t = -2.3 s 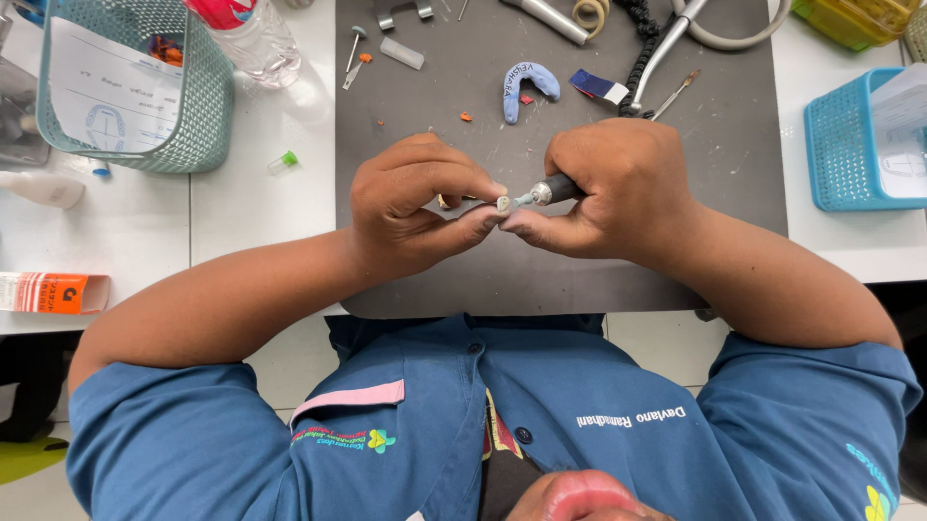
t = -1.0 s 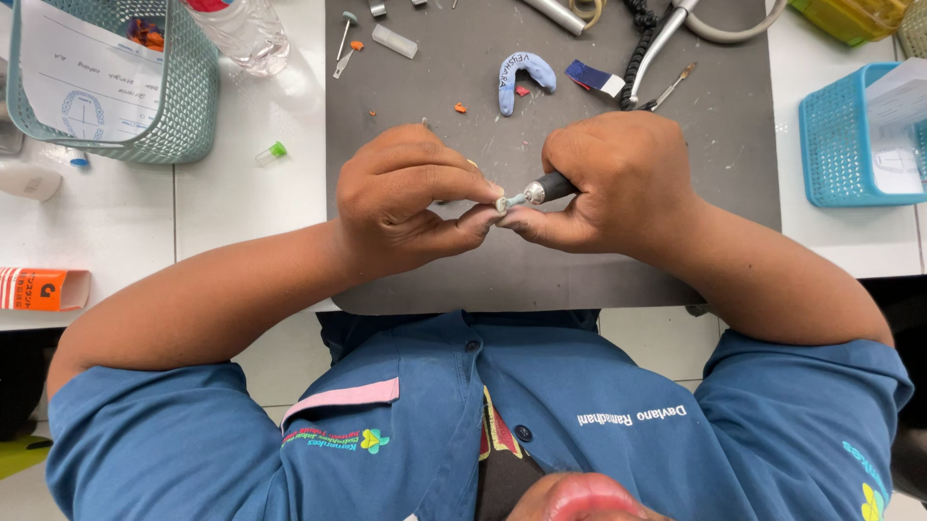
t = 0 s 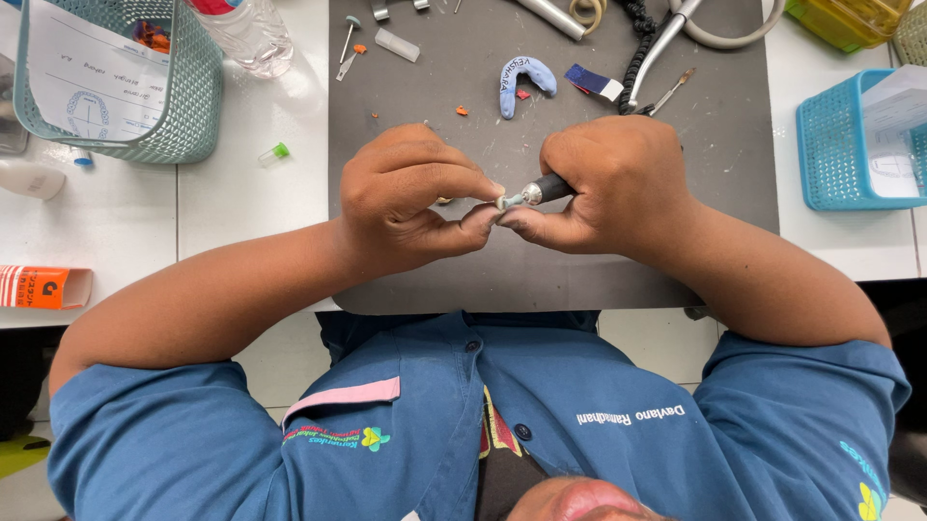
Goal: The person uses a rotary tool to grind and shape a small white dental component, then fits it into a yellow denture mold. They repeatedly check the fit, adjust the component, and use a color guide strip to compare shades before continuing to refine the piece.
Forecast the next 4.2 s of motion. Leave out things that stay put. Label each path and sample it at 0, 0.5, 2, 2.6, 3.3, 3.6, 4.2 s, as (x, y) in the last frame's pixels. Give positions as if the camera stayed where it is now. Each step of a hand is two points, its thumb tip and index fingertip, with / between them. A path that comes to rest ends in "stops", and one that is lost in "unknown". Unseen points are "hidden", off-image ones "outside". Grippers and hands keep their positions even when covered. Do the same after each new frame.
black rotary handpiece: (552, 187) (553, 184) (553, 183) (553, 185) (552, 188) (551, 108) (567, 140)
small white dental crown: (501, 203) (501, 200) (501, 201) (498, 200) (497, 202) (453, 141) (439, 110)
left hand: (494, 207)/(490, 194) (492, 205)/(489, 191) (493, 206)/(487, 195) (493, 206)/(486, 192) (495, 206)/(486, 196) (467, 152)/(454, 136) (477, 126)/(467, 116)
right hand: (504, 217)/(571, 192) (504, 217)/(571, 189) (502, 218)/(571, 188) (499, 218)/(570, 191) (499, 221)/(569, 192) (562, 134)/(575, 101) (641, 129)/(664, 78)

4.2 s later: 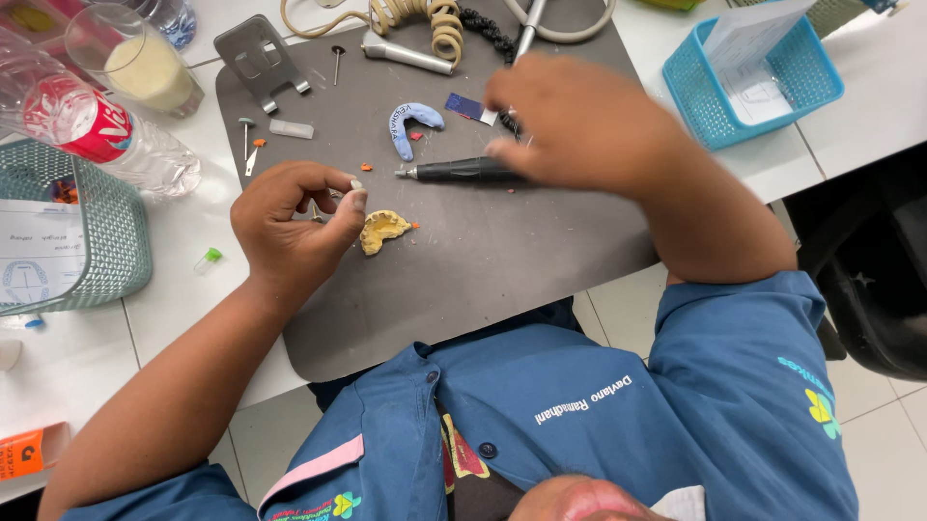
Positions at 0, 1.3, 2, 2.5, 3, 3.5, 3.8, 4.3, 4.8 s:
ivory three-tooth dental bridge: hidden hidden hidden (350, 150) (114, 209) (78, 247) (27, 271) (49, 346) (98, 348)
left hand: (357, 191)/(345, 186) (368, 201)/(357, 198) (356, 180)/(343, 163) (326, 203)/(297, 175) (148, 224)/(124, 178) (118, 249)/(77, 222) (17, 285)/(54, 238) (6, 364)/(71, 316) (78, 343)/(137, 305)
right hand: (499, 148)/(500, 104) (735, 102)/(722, 75) (755, 40)/(755, 17) (367, 145)/(360, 136) (115, 219)/(82, 192) (63, 260)/(59, 217) (45, 297)/(23, 259) (95, 353)/(65, 308) (112, 349)/(26, 356)

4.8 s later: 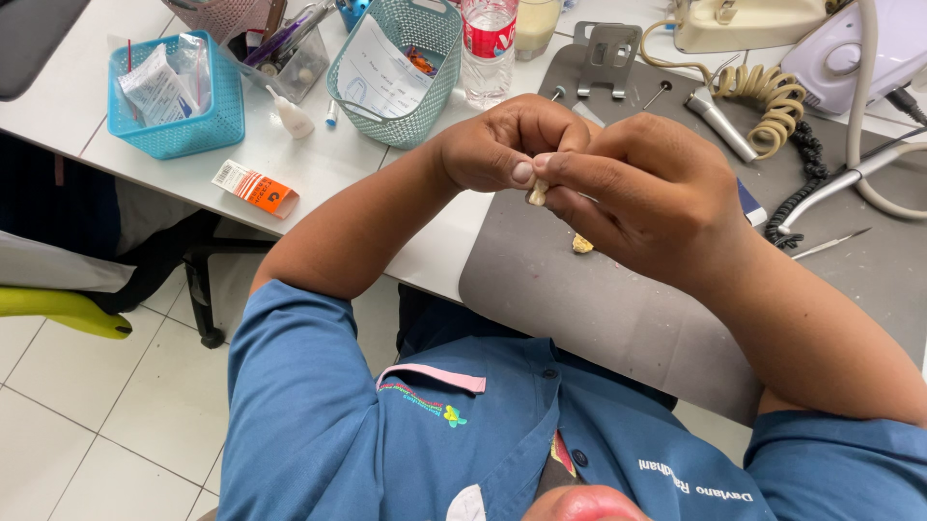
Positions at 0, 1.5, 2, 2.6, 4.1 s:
ivory three-tooth dental bridge: (537, 190) (581, 141) stops
left hand: (531, 179)/(548, 181) (568, 157)/(565, 127) (565, 161)/(568, 134) (570, 162)/(567, 139) (567, 168)/(562, 132)
right hand: (547, 195)/(543, 166) (583, 150)/(603, 127) (585, 152)/(607, 133) stops

